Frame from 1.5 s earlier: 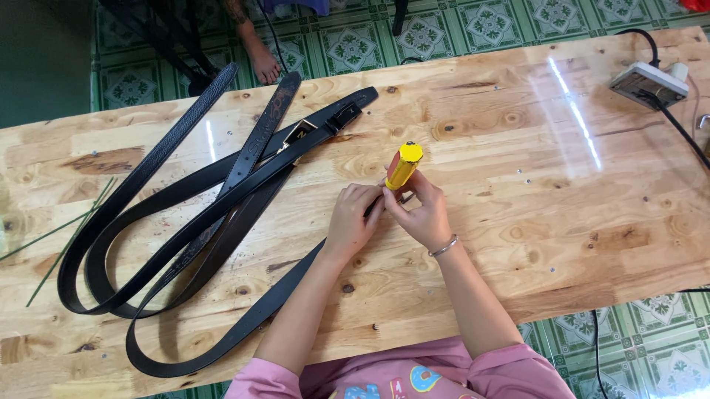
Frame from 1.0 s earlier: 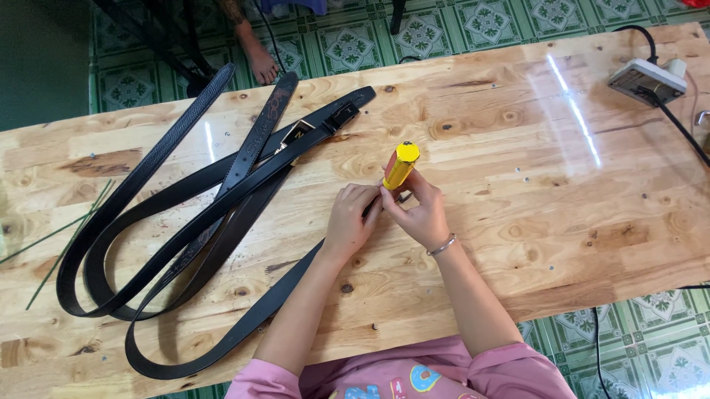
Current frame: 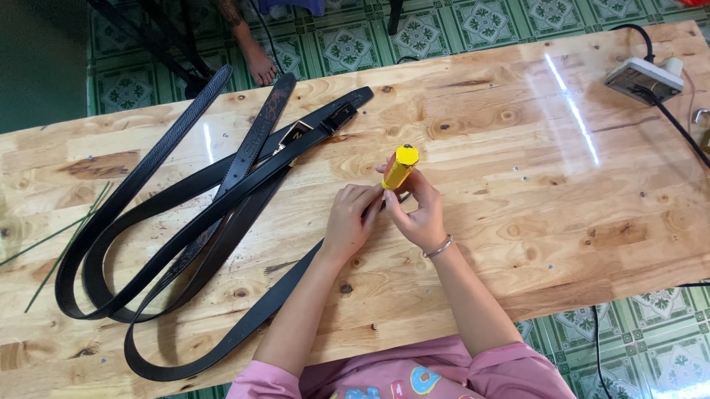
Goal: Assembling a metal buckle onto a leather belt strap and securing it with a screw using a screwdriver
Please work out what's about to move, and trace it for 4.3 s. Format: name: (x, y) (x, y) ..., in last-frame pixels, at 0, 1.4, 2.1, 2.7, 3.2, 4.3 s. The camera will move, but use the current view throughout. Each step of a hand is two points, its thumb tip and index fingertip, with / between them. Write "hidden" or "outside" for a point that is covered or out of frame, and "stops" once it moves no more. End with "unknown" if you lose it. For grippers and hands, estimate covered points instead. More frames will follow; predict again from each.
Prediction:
yellow and red screwdriver: (399, 168) (398, 166) (395, 173) (393, 178) (406, 172) (420, 168)
left hand: (381, 200)/(387, 188) (380, 201)/(385, 195) (377, 203)/(384, 198) (380, 201)/(379, 199) (352, 191)/(362, 173) (355, 191)/(365, 177)
right hand: (387, 192)/(391, 163) (382, 190)/(388, 166) (379, 192)/(398, 173) (376, 189)/(396, 174) (380, 189)/(404, 168) (393, 181)/(414, 158)

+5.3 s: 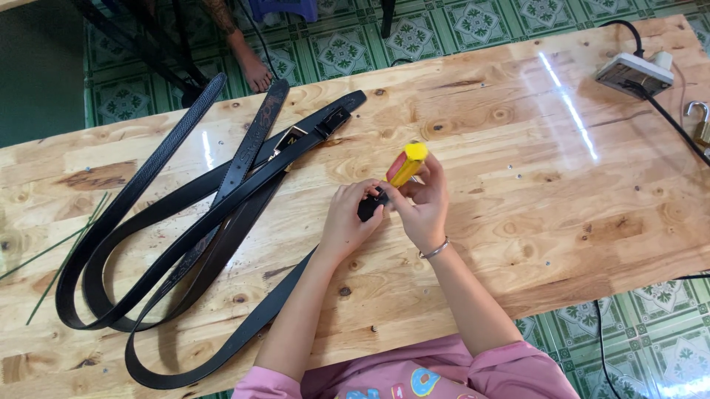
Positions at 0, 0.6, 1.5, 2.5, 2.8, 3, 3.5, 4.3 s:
yellow and red screwdriver: (405, 166) (404, 169) (391, 173) (396, 168) (393, 156) (405, 165) (411, 171) (393, 173)
right hand: (384, 188)/(419, 153) (387, 188)/(398, 160) (378, 196)/(383, 172) (378, 189)/(394, 169) (386, 184)/(390, 161) (382, 185)/(405, 159) (382, 186)/(406, 159) (374, 194)/(386, 175)

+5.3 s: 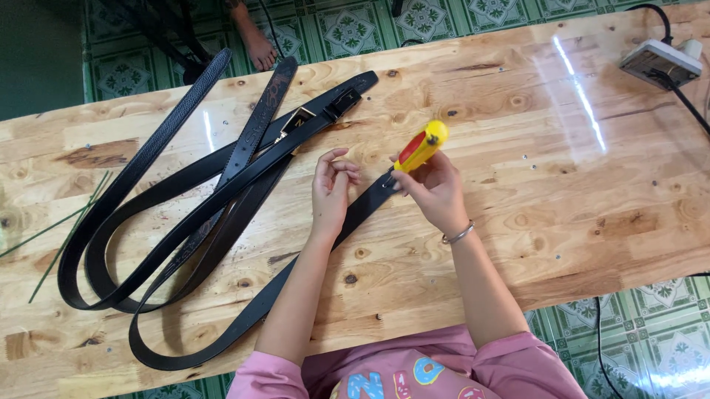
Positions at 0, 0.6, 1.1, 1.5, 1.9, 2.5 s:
yellow and red screwdriver: (417, 151) (423, 168) (431, 138) (421, 140) (423, 157) (427, 156)
left hand: (345, 174)/(345, 151) (344, 174)/(344, 151) (346, 174)/(346, 151) (346, 174)/(346, 152) (346, 175)/(348, 152) (297, 160)/(274, 144)
right hand: (392, 175)/(404, 156) (388, 181)/(405, 162) (399, 166)/(405, 142) (408, 166)/(407, 145) (393, 178)/(401, 159) (392, 171)/(399, 162)

